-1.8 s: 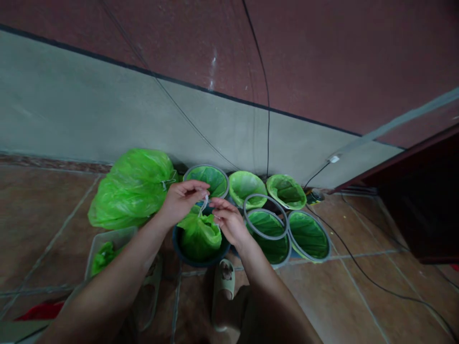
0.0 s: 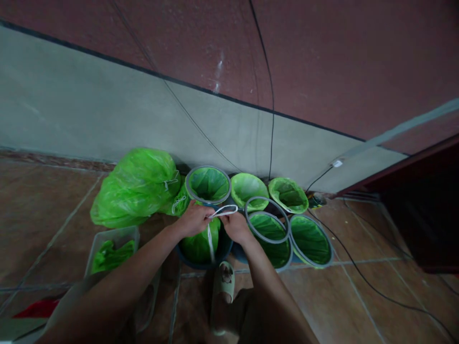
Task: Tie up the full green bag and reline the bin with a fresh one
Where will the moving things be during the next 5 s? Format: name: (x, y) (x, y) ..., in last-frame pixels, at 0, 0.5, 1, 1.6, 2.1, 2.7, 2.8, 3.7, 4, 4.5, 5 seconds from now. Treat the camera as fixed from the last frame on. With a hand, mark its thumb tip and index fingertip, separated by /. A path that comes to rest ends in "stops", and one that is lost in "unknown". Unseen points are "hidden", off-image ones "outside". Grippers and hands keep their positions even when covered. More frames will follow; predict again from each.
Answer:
left hand: (212, 219)/(213, 223) (214, 212)/(221, 213) (214, 212)/(217, 215) (215, 215)/(220, 218) (213, 206)/(212, 211) (215, 214)/(211, 220) (215, 214)/(213, 218) (213, 208)/(219, 201) (212, 207)/(217, 201) (210, 208)/(216, 204) (212, 217)/(218, 216)
right hand: (220, 218)/(217, 223) (214, 218)/(211, 217) (237, 209)/(235, 206) (218, 207)/(219, 214) (222, 206)/(222, 211) (215, 212)/(210, 213) (217, 210)/(213, 212) (215, 207)/(221, 206) (215, 208)/(215, 211) (211, 212)/(214, 214) (216, 213)/(216, 214)

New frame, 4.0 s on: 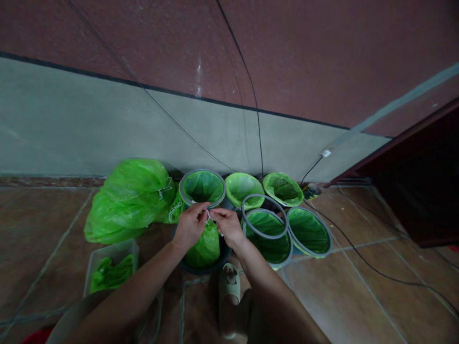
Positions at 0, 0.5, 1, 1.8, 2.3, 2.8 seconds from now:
left hand: (206, 212)/(211, 204) (205, 213)/(210, 207) (208, 222)/(213, 219) (191, 232)/(197, 221) (207, 231)/(206, 241) (212, 238)/(216, 214)
right hand: (208, 212)/(210, 215) (206, 217)/(209, 218) (210, 217)/(211, 218) (222, 219)/(219, 213) (208, 248)/(204, 232) (216, 208)/(213, 218)

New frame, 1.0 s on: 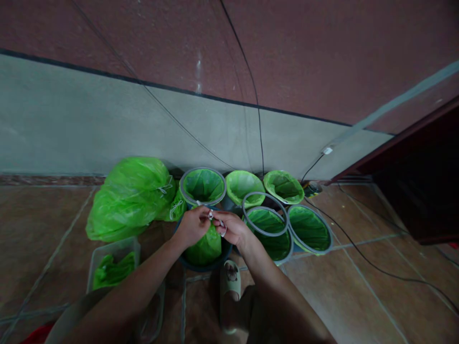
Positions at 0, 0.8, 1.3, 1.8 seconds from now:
left hand: (209, 219)/(214, 217) (192, 229)/(198, 219) (208, 229)/(207, 238) (212, 236)/(217, 211)
right hand: (211, 215)/(212, 215) (223, 217)/(220, 211) (209, 245)/(205, 229) (217, 205)/(214, 216)

